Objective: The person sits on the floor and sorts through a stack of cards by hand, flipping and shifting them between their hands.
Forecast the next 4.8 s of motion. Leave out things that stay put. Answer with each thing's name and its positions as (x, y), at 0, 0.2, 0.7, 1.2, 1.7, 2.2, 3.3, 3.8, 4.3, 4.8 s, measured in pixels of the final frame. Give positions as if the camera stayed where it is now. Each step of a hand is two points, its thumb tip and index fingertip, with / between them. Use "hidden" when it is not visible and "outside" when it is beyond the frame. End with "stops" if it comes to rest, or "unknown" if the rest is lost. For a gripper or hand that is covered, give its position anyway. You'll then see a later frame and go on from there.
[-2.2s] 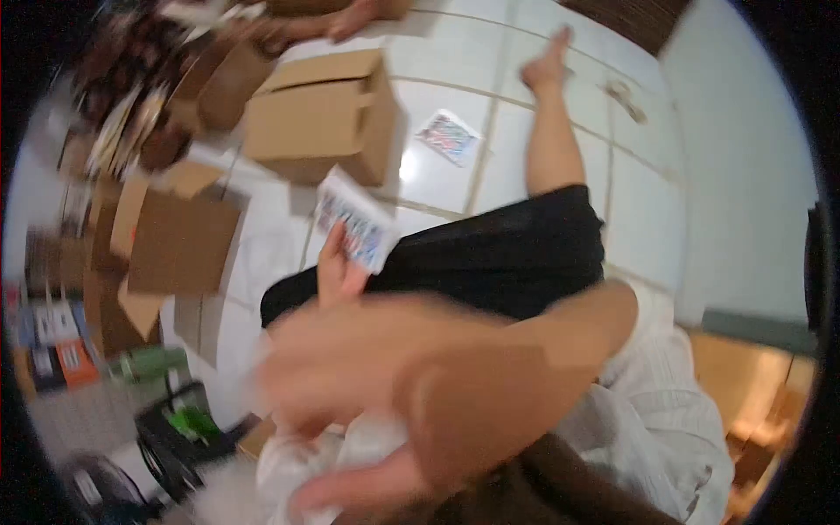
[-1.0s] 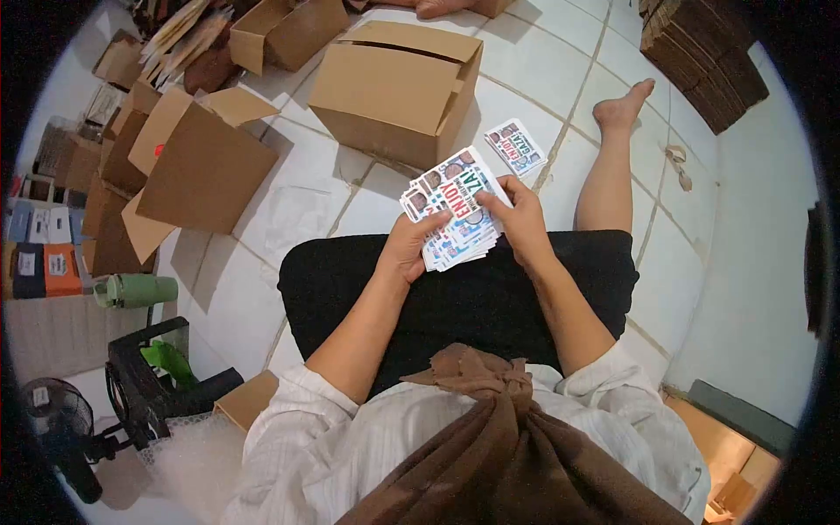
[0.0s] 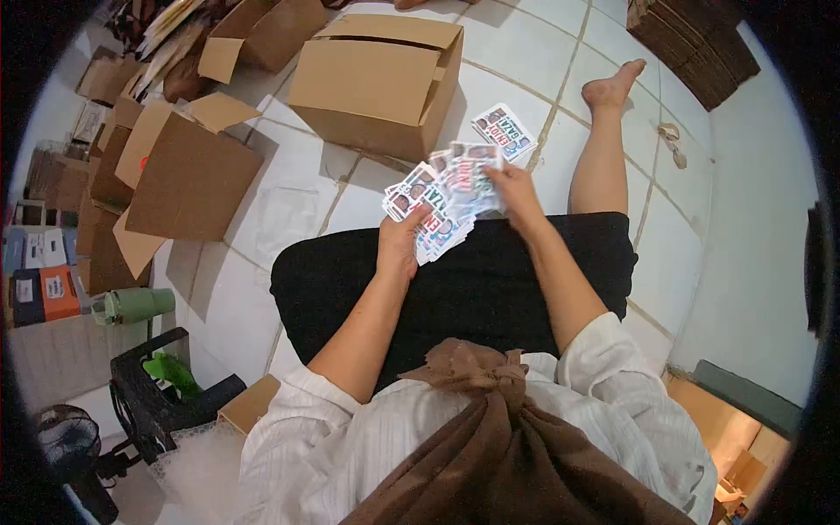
fanned stack of printed cards: (425, 214) (418, 210) (413, 205) (423, 208) (401, 201) (416, 214) (422, 210) stops
left hand: (429, 207)/(425, 195) (420, 204)/(416, 193) (411, 203)/(403, 192) (421, 202)/(412, 190) (395, 200)/(388, 190) (412, 207)/(405, 197) (415, 205)/(409, 193) (421, 207)/(413, 196) (412, 205)/(405, 197) (419, 205)/(411, 196)
right hand: (484, 169)/(479, 170) (492, 163)/(484, 166) (497, 169)/(497, 160) (449, 188)/(454, 188) (490, 178)/(499, 175) (481, 178)/(479, 181) (459, 186)/(464, 167) (477, 184)/(476, 195) (492, 179)/(507, 171) (451, 193)/(457, 196)

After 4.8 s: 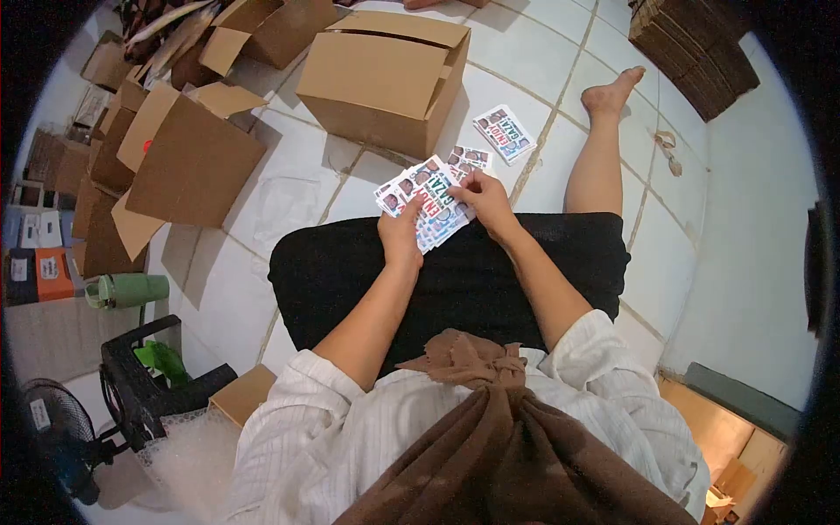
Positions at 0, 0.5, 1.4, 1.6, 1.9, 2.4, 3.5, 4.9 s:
fanned stack of printed cards: (424, 202) (439, 219) (443, 204) (445, 209) (445, 231) (417, 197) (423, 194) (416, 190)
left hand: (421, 196)/(413, 188) (436, 207)/(432, 200) (445, 193)/(443, 191) (442, 194)/(442, 190) (444, 219)/(443, 214) (408, 194)/(411, 188) (425, 193)/(420, 181) (418, 190)/(412, 180)
right hand: (452, 187)/(458, 190) (506, 175)/(500, 181) (485, 172)/(489, 178) (468, 192)/(474, 194) (490, 192)/(485, 196) (497, 162)/(497, 159) (450, 186)/(462, 189) (475, 170)/(485, 178)

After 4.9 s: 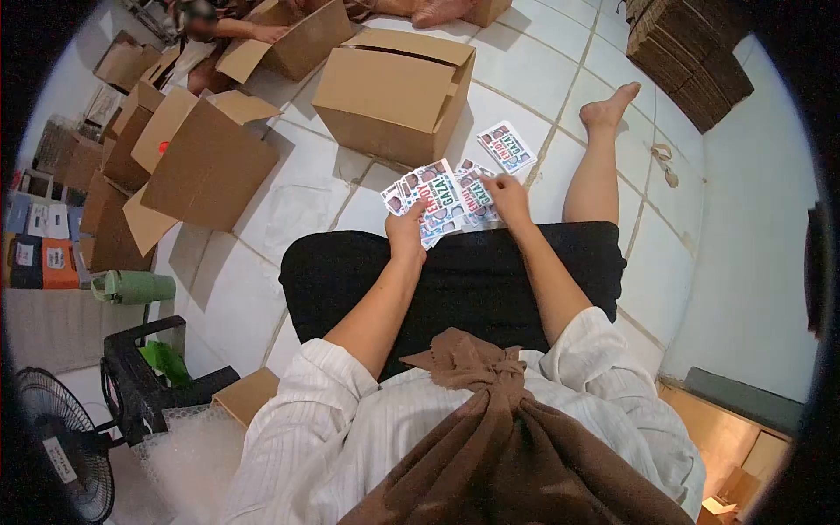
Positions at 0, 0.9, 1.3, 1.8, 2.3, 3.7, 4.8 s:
fanned stack of printed cards: (423, 199) (432, 202) (436, 199) (442, 200) (418, 189) (417, 190) (426, 190)
left hand: (425, 199)/(419, 190) (434, 198)/(426, 189) (432, 191)/(441, 185) (445, 197)/(441, 187) (425, 193)/(414, 182) (424, 194)/(415, 186) (426, 193)/(421, 186)
right hand: (479, 182)/(488, 189) (452, 194)/(464, 199) (478, 179)/(478, 184) (474, 184)/(486, 190) (488, 185)/(492, 184) (464, 183)/(470, 189) (450, 190)/(453, 188)

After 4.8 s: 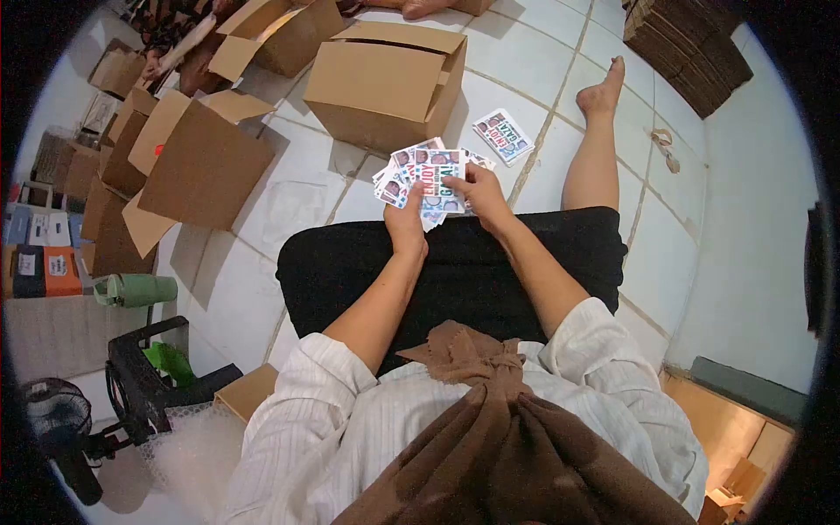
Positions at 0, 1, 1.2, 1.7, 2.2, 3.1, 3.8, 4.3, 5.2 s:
fanned stack of printed cards: (420, 180) (433, 188) (431, 187) (407, 196) (413, 194) (425, 201) (431, 198) (414, 199) (411, 200)
left hand: (420, 183)/(415, 176) (441, 194)/(431, 183) (437, 191)/(429, 181) (405, 198)/(401, 194) (413, 192)/(411, 188) (426, 202)/(421, 191) (432, 195)/(428, 189) (407, 201)/(405, 195) (408, 196)/(407, 191)
right hand: (445, 179)/(448, 177) (454, 176)/(463, 182) (461, 177)/(464, 186) (495, 177)/(497, 182) (571, 401)/(501, 358) (462, 175)/(474, 166) (466, 179)/(467, 190) (490, 179)/(494, 174) (495, 183)/(505, 173)

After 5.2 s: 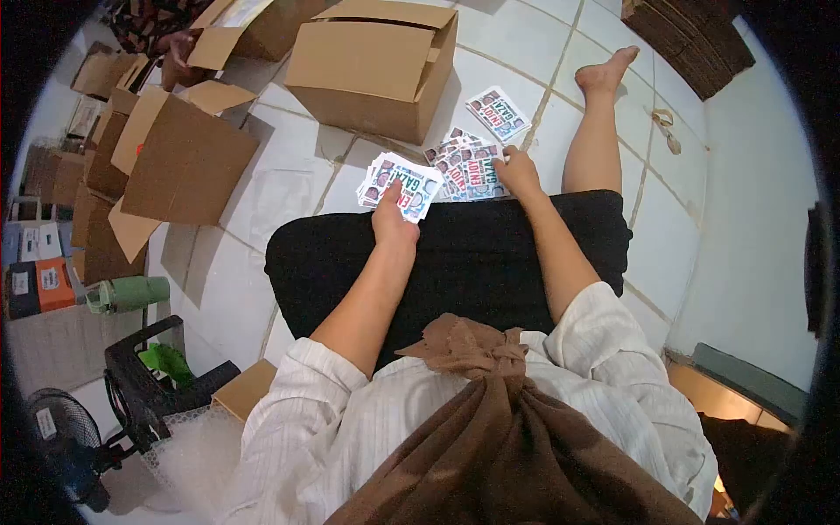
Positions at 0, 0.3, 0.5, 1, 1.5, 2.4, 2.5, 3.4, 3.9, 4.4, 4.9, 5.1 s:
fanned stack of printed cards: (402, 185) (405, 185) (409, 183) (419, 179) (414, 183) (421, 180) (423, 180) (414, 180) (414, 180) (402, 180) (408, 179) (411, 178)
right hand: (491, 164)/(501, 153) (451, 200)/(480, 150) (453, 203)/(470, 148) (440, 173)/(447, 171) (471, 152)/(468, 161) (450, 167)/(452, 175) (454, 165)/(454, 174) (487, 148)/(491, 154) (490, 147)/(501, 148) (464, 152)/(465, 158) (483, 151)/(492, 154) (486, 150)/(495, 155)

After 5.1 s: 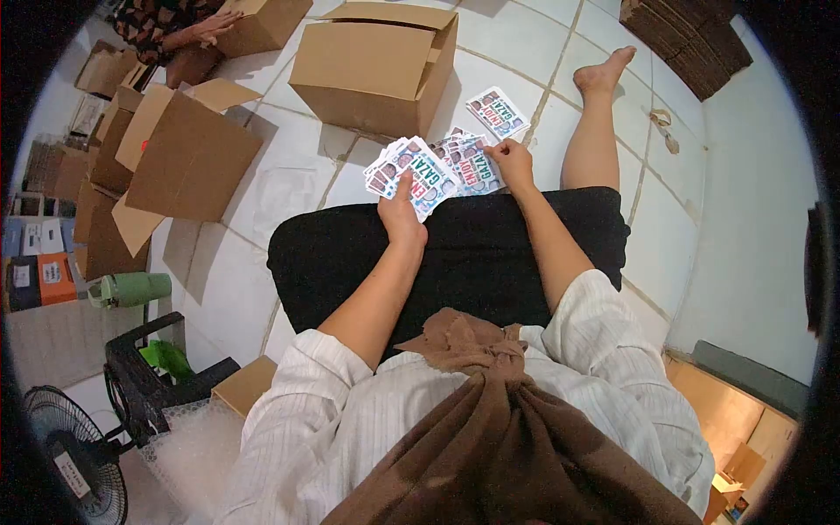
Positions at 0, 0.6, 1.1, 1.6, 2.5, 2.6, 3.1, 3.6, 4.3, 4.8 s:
left hand: (409, 173)/(400, 164) (415, 171)/(408, 163) (429, 173)/(420, 162) (408, 170)/(403, 164) (403, 172)/(396, 163) (403, 172)/(395, 164) (411, 171)/(402, 163) (405, 174)/(394, 166) (407, 171)/(400, 164) (409, 171)/(404, 162)
right hand: (485, 149)/(495, 153) (519, 452)/(528, 420) (448, 170)/(460, 167) (485, 150)/(484, 146) (482, 158)/(488, 151) (485, 149)/(499, 144) (466, 150)/(472, 154) (465, 148)/(480, 147) (480, 149)/(498, 144) (468, 148)/(467, 157)

